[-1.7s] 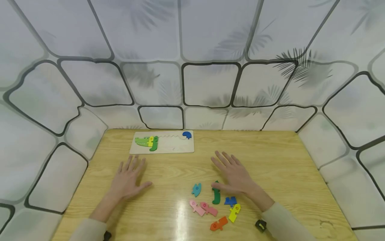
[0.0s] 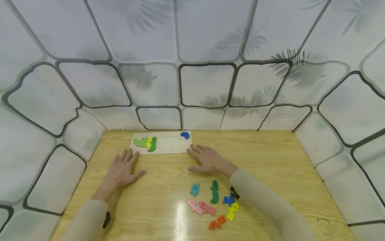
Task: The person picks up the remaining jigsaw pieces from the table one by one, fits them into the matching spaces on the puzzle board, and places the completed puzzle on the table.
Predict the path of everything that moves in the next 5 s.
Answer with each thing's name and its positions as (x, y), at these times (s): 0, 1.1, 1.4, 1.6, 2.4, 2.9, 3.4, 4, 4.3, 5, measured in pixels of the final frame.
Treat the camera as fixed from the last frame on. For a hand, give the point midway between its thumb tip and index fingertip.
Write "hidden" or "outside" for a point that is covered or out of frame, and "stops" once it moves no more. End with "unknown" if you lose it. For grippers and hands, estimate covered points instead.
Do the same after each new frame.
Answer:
wooden crocodile puzzle board: (161, 143) (162, 143) (163, 144) (164, 145) (167, 146) (169, 147) (172, 149) (175, 152) (176, 153) (179, 156)

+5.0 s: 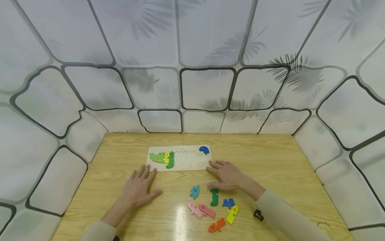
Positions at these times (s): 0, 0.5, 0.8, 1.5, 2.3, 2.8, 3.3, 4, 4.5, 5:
left hand: (159, 179) (161, 182) (163, 183) (162, 181) (154, 168) (153, 167) unknown
right hand: (206, 176) (209, 178) (210, 180) (212, 182) (225, 183) (231, 190) (232, 199) (231, 209) (230, 211) (230, 212)

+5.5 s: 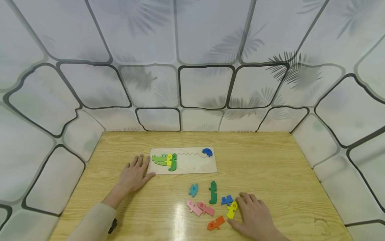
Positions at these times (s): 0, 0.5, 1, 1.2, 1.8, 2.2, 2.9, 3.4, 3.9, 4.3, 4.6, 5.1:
yellow jigsaw piece: (232, 210) (234, 209) (234, 205) (232, 202) (223, 195) (216, 191) (210, 185) (206, 181) (202, 178) (200, 177) (198, 176) (198, 174)
right hand: (231, 211) (234, 210) (233, 204) (231, 202) (222, 195) (216, 191) (209, 185) (206, 181) (202, 178) (200, 177) (198, 176) (197, 174)

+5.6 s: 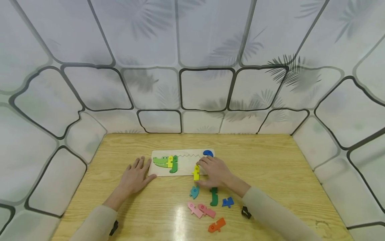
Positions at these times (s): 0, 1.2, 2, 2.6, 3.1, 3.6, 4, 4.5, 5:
yellow jigsaw piece: (197, 173) (191, 169) (188, 164) (185, 162) (183, 161) stops
right hand: (196, 173) (190, 169) (187, 164) (184, 162) (182, 161) stops

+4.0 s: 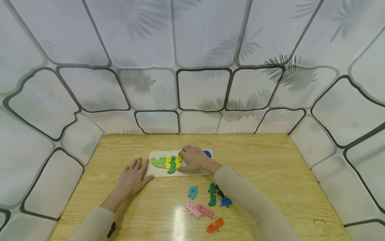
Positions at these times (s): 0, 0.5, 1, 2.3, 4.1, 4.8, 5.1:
right hand: (178, 162) (178, 161) (178, 162) (177, 162) (183, 167) (190, 173) (193, 176)

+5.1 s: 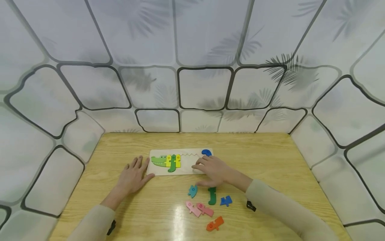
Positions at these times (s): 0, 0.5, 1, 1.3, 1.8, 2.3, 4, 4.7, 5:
right hand: (193, 175) (198, 181) (203, 187) (205, 190) (209, 195) (215, 198) (215, 221) stops

